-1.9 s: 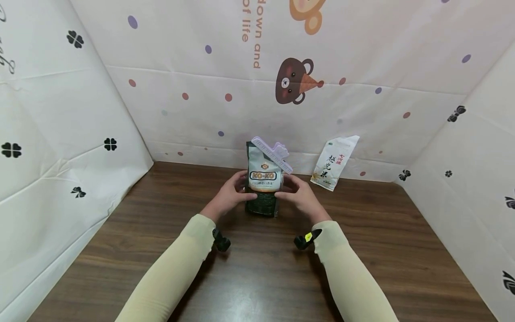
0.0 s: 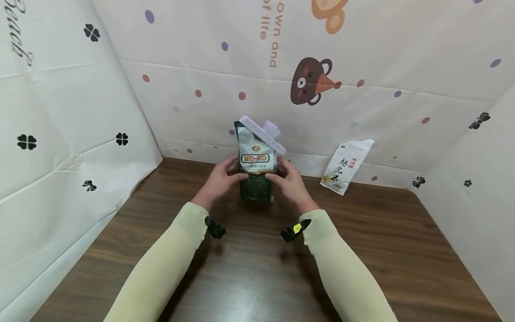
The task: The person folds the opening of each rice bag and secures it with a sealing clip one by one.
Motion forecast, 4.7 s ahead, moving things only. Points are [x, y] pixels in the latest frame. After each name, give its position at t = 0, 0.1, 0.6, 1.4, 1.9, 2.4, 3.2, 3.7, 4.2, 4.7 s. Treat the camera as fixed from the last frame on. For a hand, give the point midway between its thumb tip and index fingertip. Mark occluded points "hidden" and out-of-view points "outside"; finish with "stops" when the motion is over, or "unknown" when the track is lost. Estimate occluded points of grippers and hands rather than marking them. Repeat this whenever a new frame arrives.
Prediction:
green KO-KO rice bag: [256, 165] [254, 162] [242, 151] [229, 151] stops
lavender sealing clip: [264, 134] [262, 131] [251, 122] [235, 122] [233, 128] [231, 125] stops
left hand: [247, 164] [244, 160] [233, 150] [219, 148] [216, 150] [216, 149] [215, 152] [216, 157] [228, 163] [240, 165]
right hand: [270, 164] [268, 160] [256, 150] [239, 149] [236, 151] [238, 152] [245, 158] [254, 162] [263, 165] [267, 165]

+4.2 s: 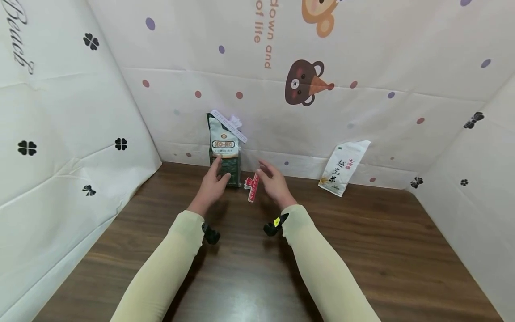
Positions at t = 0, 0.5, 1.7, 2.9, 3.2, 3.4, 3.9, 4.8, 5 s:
left hand: [225, 163] [237, 165] [257, 170] [271, 172] [273, 173] [275, 174] unknown
right hand: [259, 166] [264, 165] [286, 163] [306, 161] [310, 160] [313, 161] [320, 159] [337, 154] [341, 153]

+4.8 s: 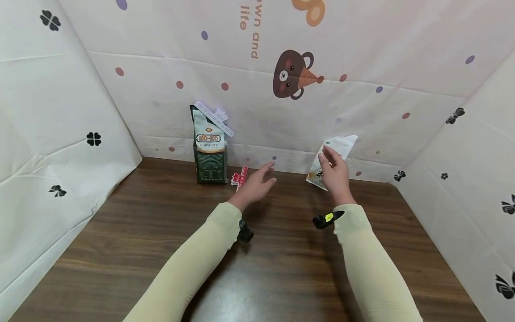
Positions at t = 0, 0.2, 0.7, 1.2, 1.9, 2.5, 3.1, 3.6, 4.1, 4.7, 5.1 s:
white rice bag: [332, 159] [332, 159] [332, 159] [332, 159] [331, 162] [331, 162] [329, 167] [327, 172] [324, 178] [311, 188] [297, 192]
right hand: [326, 150] [329, 149] [339, 145] [348, 145] [359, 138] [359, 136] [348, 149] [340, 162] [335, 163] [329, 167] [317, 168]

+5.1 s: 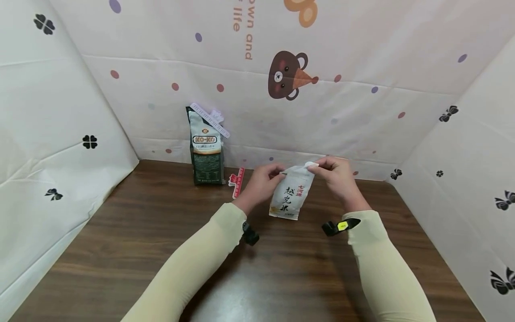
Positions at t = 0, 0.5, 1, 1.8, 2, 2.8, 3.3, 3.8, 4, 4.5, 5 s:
white rice bag: [291, 191] [275, 195] [271, 195] stops
left hand: [289, 174] [271, 176] [266, 177] [263, 179] [264, 181] [272, 176] stops
right hand: [312, 168] [294, 169] [287, 164] [274, 172] [275, 173] [278, 175] [269, 176] [277, 173] [281, 170] stops

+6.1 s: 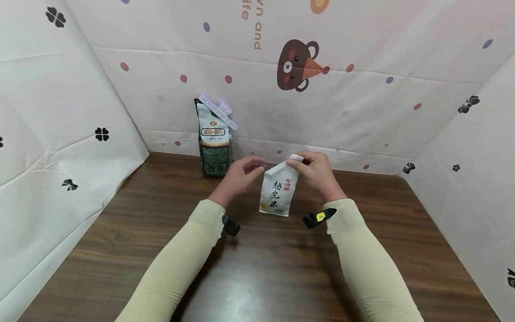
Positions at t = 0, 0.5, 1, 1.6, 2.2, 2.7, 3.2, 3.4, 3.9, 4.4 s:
red sealing clip: [241, 173] [241, 173] [241, 173] [247, 175] [248, 175] [250, 182] [252, 183] [250, 182] [248, 178] [248, 178]
left hand: [266, 166] [250, 163] [247, 163] [244, 165] [244, 172] [248, 177] [245, 177] [247, 180] [246, 177] [245, 174]

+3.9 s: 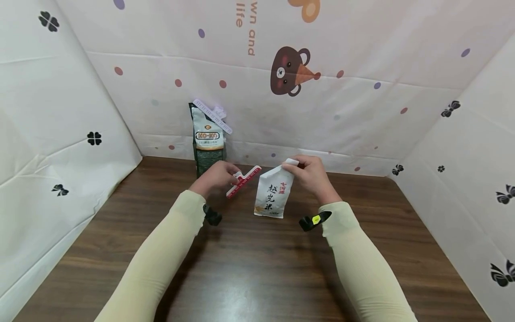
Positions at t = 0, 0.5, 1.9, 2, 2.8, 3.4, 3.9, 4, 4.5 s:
red sealing clip: [243, 181] [243, 180] [245, 186] [247, 186] [256, 181] [263, 177] [267, 175] stops
left hand: [241, 179] [240, 177] [244, 181] [246, 181] [255, 177] [262, 173] [266, 171] [267, 170] [270, 168]
right hand: [285, 165] [284, 165] [284, 165] [284, 165] [287, 168] [289, 169] [291, 170] stops

